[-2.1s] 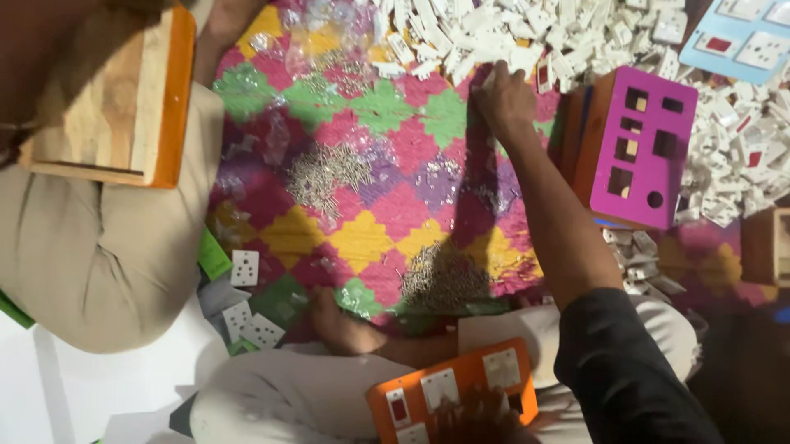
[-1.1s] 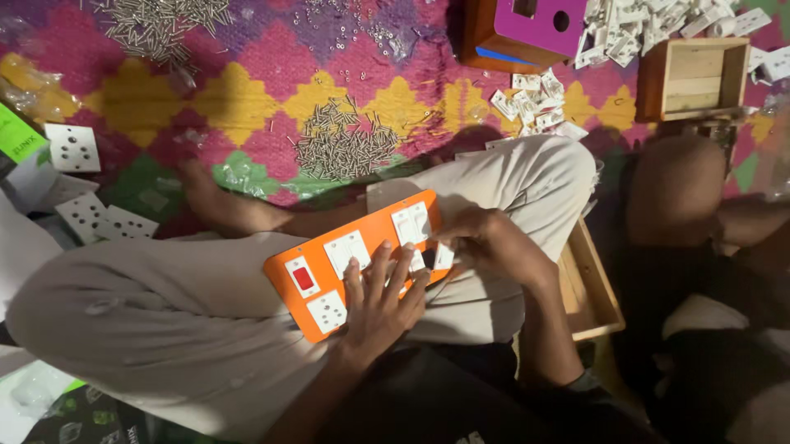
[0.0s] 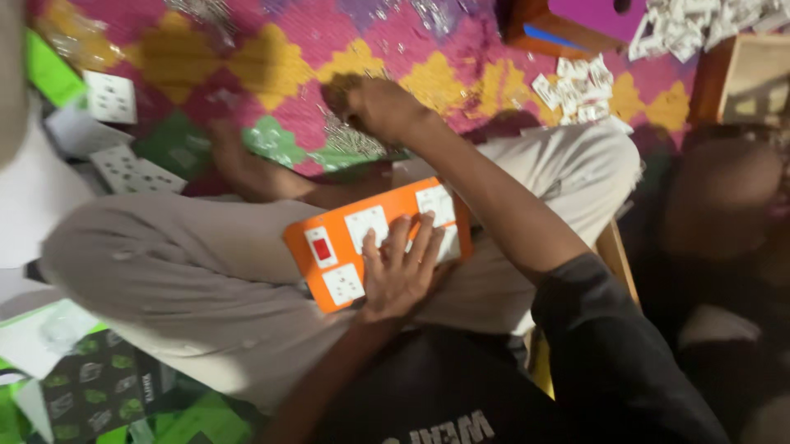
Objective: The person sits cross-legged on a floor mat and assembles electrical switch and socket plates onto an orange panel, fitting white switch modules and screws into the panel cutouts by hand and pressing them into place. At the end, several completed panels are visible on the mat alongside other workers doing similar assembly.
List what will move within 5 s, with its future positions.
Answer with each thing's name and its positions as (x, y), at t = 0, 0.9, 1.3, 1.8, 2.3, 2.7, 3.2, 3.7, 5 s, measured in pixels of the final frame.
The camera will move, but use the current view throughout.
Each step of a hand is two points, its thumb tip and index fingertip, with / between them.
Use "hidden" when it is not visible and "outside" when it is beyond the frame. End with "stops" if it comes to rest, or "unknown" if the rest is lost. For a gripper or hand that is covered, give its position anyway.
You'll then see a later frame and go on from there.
orange switch panel: (378, 244) (370, 242) (374, 243) (374, 241) (375, 238) (380, 241) (383, 233) (381, 222) (411, 228)
left hand: (438, 252)/(433, 228) (447, 260)/(432, 233) (447, 258)/(436, 232) (445, 254)/(436, 226) (442, 253)/(446, 223) (415, 244)/(451, 233) (381, 292)/(370, 241) (356, 251)/(359, 212) (382, 244)/(381, 220)
right hand: (340, 120)/(323, 107) (460, 247)/(458, 239) (455, 250)/(457, 236) (452, 232)/(455, 232) (453, 238)/(456, 225) (427, 56)/(427, 57) (378, 49)/(379, 49) (446, 112)/(450, 111) (430, 179)/(428, 178)

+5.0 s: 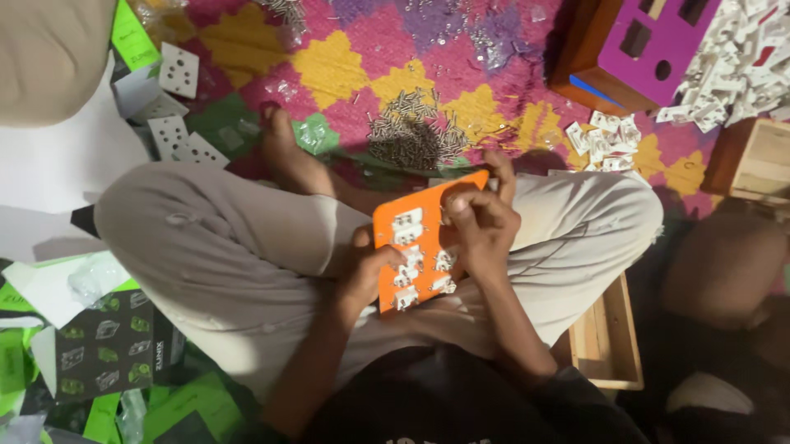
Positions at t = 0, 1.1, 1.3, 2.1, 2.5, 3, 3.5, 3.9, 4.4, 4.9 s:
orange switch panel: (427, 243) (430, 240) (431, 240) (432, 241) (431, 242) (440, 255) (495, 283) (474, 253) (470, 248) (468, 247)
white switch module: hidden hidden hidden hidden hidden hidden (552, 334) (530, 291) (527, 289) (523, 286)
left hand: (394, 254)/(396, 232) (405, 250)/(417, 227) (409, 249)/(421, 228) (409, 248)/(426, 224) (408, 249)/(424, 226) (432, 273)/(439, 236) (534, 329)/(545, 312) (499, 296)/(515, 274) (499, 298)/(517, 270) (493, 303)/(516, 267)
right hand: (457, 199)/(455, 198) (433, 211)/(437, 203) (432, 213)/(439, 203) (440, 221)/(442, 202) (458, 232)/(447, 212) (518, 241)/(498, 182) (619, 279)/(579, 222) (607, 260)/(577, 213) (600, 254)/(574, 210) (590, 247)/(564, 188)

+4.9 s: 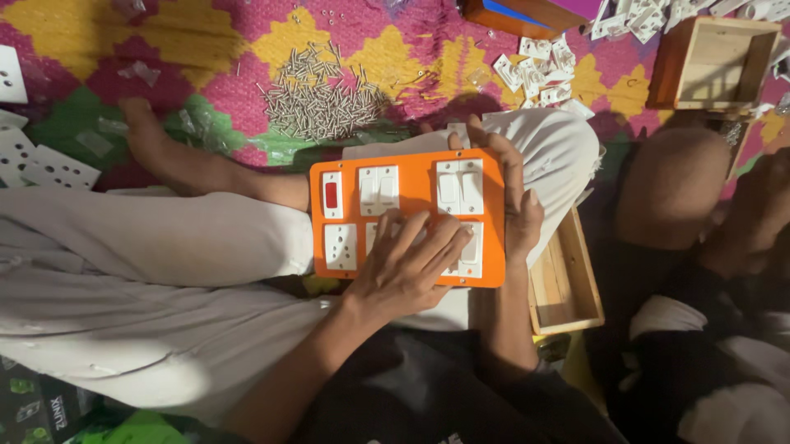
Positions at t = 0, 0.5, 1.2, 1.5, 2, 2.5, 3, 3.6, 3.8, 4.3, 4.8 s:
orange switch panel: (409, 218) (402, 213) (408, 213) (406, 214) (403, 229) (376, 251) (367, 268) (361, 274) (355, 271) (360, 286) (349, 285)
left hand: (448, 270)/(462, 230) (446, 261)/(465, 248) (472, 273)/(474, 259) (466, 271)/(464, 258) (446, 291)/(425, 221) (418, 261)/(364, 256) (373, 266)/(334, 267) (395, 283)/(341, 274) (401, 273)/(336, 267) (406, 288)/(369, 248) (393, 287)/(386, 279)
right hand: (530, 198)/(498, 135) (469, 237)/(474, 202) (477, 226)/(477, 199) (480, 245)/(483, 216) (475, 277)/(483, 249) (460, 261)/(468, 237) (437, 269)/(443, 258) (423, 271)/(427, 258) (415, 269)/(421, 257) (416, 288)/(421, 275) (402, 287)/(413, 279)

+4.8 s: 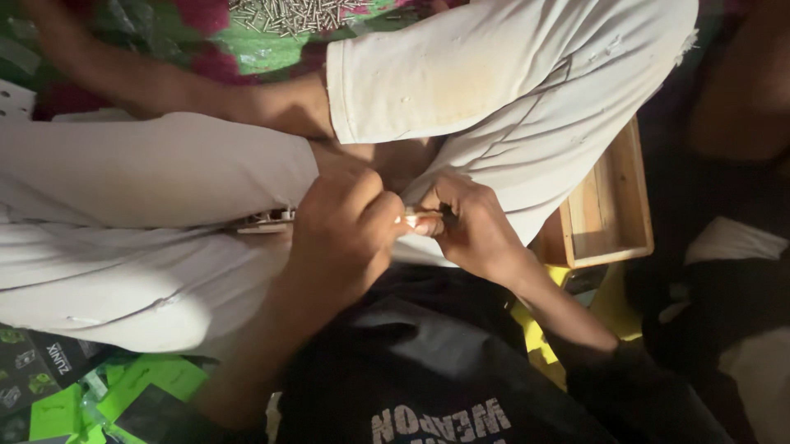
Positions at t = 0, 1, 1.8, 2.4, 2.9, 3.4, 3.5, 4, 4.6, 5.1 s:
orange switch panel: (352, 221) (353, 206) (354, 198) (354, 202) (356, 200) (355, 184) (357, 189) (347, 170) (343, 158) (342, 194)
left hand: (400, 223)/(392, 215) (398, 202)/(407, 177) (412, 204)/(399, 139) (417, 208)/(395, 148) (410, 200)/(396, 157) (419, 199)/(391, 139) (422, 223)/(393, 167) (421, 194)/(401, 166) (381, 218)/(282, 133) (348, 206)/(353, 120)
right hand: (414, 220)/(426, 211) (415, 214)/(427, 190) (421, 205)/(426, 184) (428, 209)/(431, 185) (430, 204)/(433, 181) (426, 186)/(436, 177) (426, 184)/(435, 174) (423, 140)/(423, 136) (407, 90)/(400, 98) (379, 121)/(364, 82)

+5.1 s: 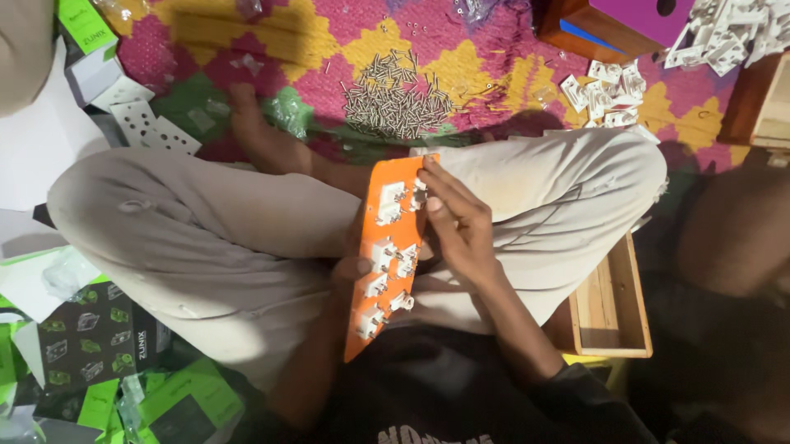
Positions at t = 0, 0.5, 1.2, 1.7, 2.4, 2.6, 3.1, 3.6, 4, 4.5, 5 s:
orange switch panel: (390, 253) (389, 247) (389, 249) (391, 248) (386, 250) (385, 249) (379, 248) (346, 187) (337, 181) (337, 180) (359, 185)
white switch module: hidden hidden hidden hidden hidden hidden hidden (418, 170) (410, 160) (407, 158) (427, 160)
small metal screw: hidden hidden hidden hidden hidden hidden hidden hidden (437, 145) (411, 173) hidden
left hand: (395, 262)/(407, 197) (388, 261)/(404, 197) (390, 259)/(405, 195) (391, 263)/(406, 195) (394, 271)/(408, 198) (395, 276)/(410, 203) (405, 286)/(380, 182) (408, 216)/(415, 168) (399, 211)/(406, 171) (398, 214)/(399, 174) (410, 212)/(410, 173)
right hand: (432, 200)/(425, 171) (416, 214)/(409, 188) (413, 220)/(416, 191) (411, 219)/(419, 190) (399, 230)/(409, 191) (392, 224)/(405, 186) (428, 115)/(428, 101) (400, 109)/(395, 101) (454, 150)/(452, 144) (418, 182)/(420, 171) (449, 165)/(457, 142)

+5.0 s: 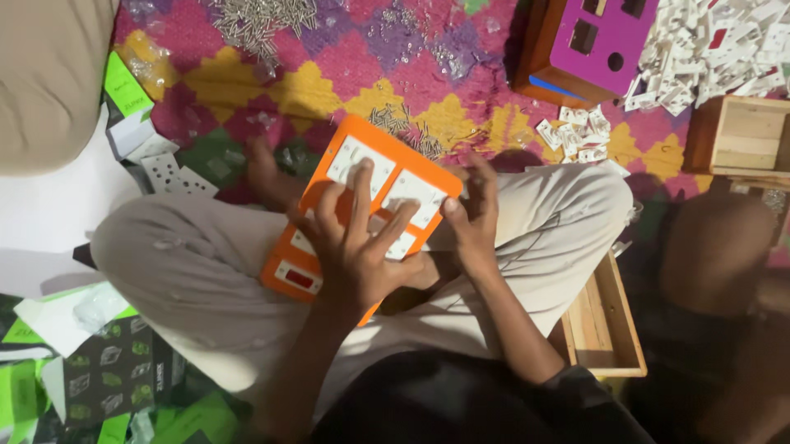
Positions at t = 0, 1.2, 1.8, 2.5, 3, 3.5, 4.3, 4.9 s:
orange switch panel: (362, 220) (387, 281) (399, 283) (402, 288) (401, 288) (415, 296) stops
left hand: (409, 242)/(408, 207) (389, 305)/(395, 239) (391, 278)/(395, 221) (405, 286)/(408, 221) (407, 286)/(407, 223) (424, 298)/(422, 233) stops
right hand: (442, 199)/(449, 178) (440, 46)/(437, 41) (446, 55)/(450, 51) (438, 220)/(437, 211) (425, 231)/(428, 217) (452, 219)/(445, 216) (443, 218)/(444, 214) (446, 220)/(443, 202)

